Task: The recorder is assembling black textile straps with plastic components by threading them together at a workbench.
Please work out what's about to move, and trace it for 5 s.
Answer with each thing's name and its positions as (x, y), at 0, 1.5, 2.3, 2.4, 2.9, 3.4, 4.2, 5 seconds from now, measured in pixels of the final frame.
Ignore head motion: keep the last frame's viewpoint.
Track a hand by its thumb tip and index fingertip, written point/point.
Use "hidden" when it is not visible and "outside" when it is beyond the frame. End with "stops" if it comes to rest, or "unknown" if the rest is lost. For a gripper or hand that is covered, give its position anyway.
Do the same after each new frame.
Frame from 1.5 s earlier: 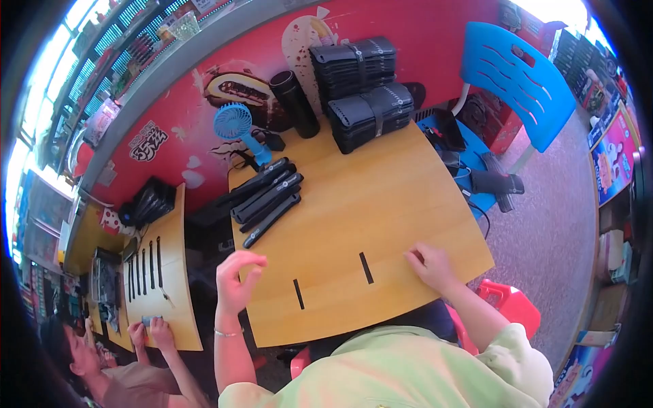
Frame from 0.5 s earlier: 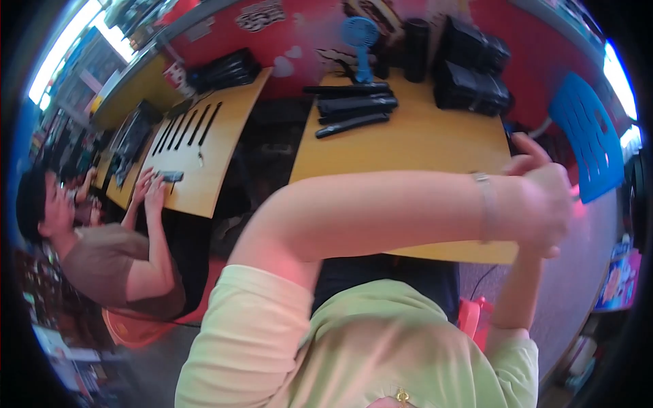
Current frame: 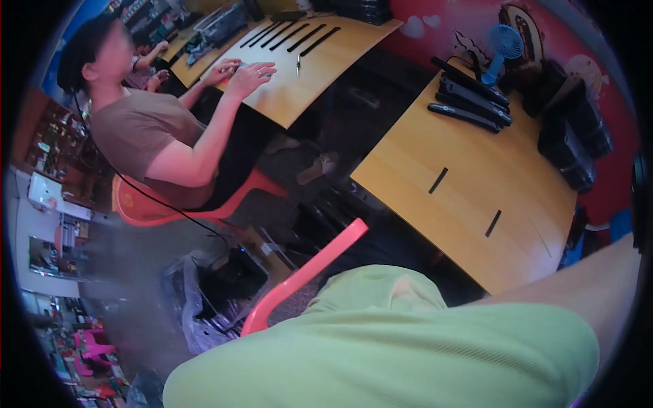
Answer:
bundle of black straps: (473, 106) (473, 106) (474, 106) (472, 108) (464, 117) stops
left hand: (560, 281)/(559, 269) (429, 170)/(432, 151) (486, 124)/(492, 101) (484, 124)/(489, 100) (472, 126)/(477, 113) (476, 125)/(481, 117) (476, 127)/(479, 118) (468, 92)/(475, 87)
right hand: (566, 224)/(566, 230) (511, 251)/(512, 251) stops

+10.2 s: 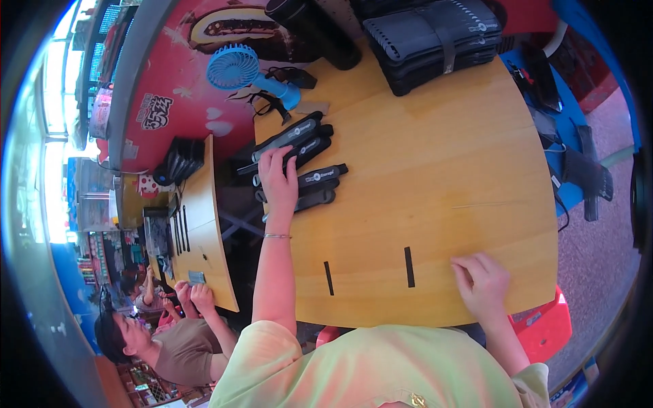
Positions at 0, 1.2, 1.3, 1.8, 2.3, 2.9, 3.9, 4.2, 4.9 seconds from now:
black strap with white logo: (300, 203) (300, 203) (300, 203) (307, 215) (305, 204) (326, 245) (311, 313) hidden hidden
left hand: (295, 157)/(292, 147) (284, 171)/(281, 165) (297, 193)/(290, 187) (319, 212)/(320, 196) (334, 200)/(332, 188) (345, 241)/(338, 237) (314, 304)/(315, 303) (322, 301)/(328, 304) (310, 200)/(296, 185)
right hand: (460, 264)/(462, 261) (463, 262)/(464, 260) (463, 262)/(464, 261) (470, 253)/(471, 251) (395, 239)/(396, 230) (330, 168)/(321, 154) (509, 191)/(507, 181) (498, 210)/(499, 200) (479, 224)/(484, 216)

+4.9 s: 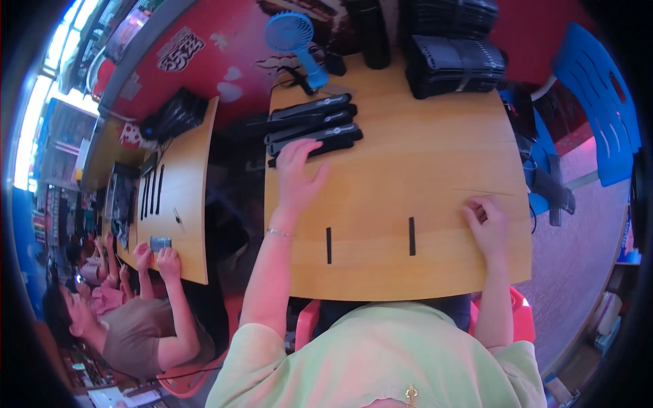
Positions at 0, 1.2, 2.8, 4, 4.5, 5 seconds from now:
left hand: (328, 162)/(321, 144) (306, 126)/(305, 114) (341, 96)/(337, 93) (349, 110)/(339, 87) (343, 132)/(330, 101) (134, 378)/(275, 395)

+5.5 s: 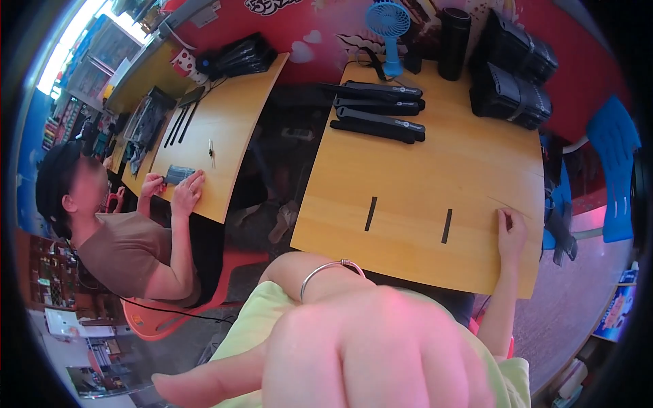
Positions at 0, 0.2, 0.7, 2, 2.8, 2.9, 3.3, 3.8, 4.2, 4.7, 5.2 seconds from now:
black strap with white logo: (354, 93) (354, 93) (354, 93) (354, 93) (358, 96) (353, 95) (337, 80) (312, 143) (379, 198) stops
right hand: (505, 209)/(506, 209) (504, 209)/(506, 209) (503, 211)/(505, 212) (503, 213)/(504, 214) (384, 138)/(401, 86) (380, 136)/(400, 85) (379, 124)/(400, 86) (381, 119)/(401, 87) (422, 132)/(416, 127) (489, 130)/(482, 92) (536, 188)/(534, 151)

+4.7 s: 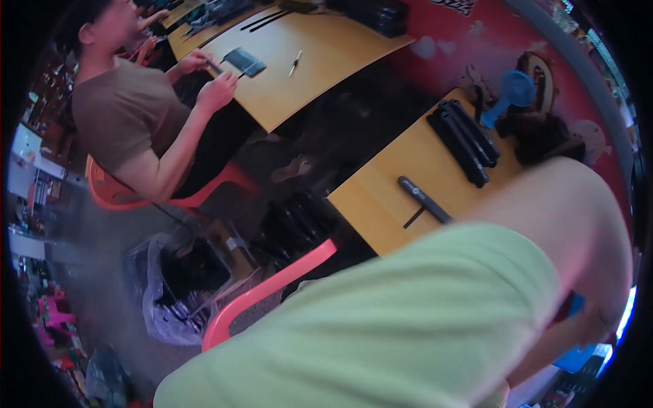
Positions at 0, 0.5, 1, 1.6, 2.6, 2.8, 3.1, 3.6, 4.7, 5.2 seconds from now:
black strap with white logo: (430, 205) (430, 205) (430, 205) (430, 205) (437, 208) (431, 207) (437, 202) (449, 217) (442, 184) (441, 195)
thin wooden stick: (500, 281) (500, 281) (500, 281) (500, 281) (500, 281) (500, 283) (497, 282) hidden (463, 251) (464, 249)
left hand: (539, 296)/(544, 273) (538, 351)/(552, 338) (533, 351)/(549, 350) (408, 205)/(408, 203) (443, 216)/(452, 204) (443, 226)/(455, 216) (445, 215)/(454, 204) (449, 254)/(469, 250) (452, 230)/(458, 212) (464, 233)/(469, 216)
right hand: (544, 216)/(554, 190) (541, 275)/(553, 250) (525, 297)/(537, 272) (488, 311)/(505, 291) (501, 285)/(510, 278) (492, 279)/(498, 278) (494, 279)/(499, 279) (462, 260)/(471, 243) (474, 263)/(467, 246) (467, 264)/(484, 243)

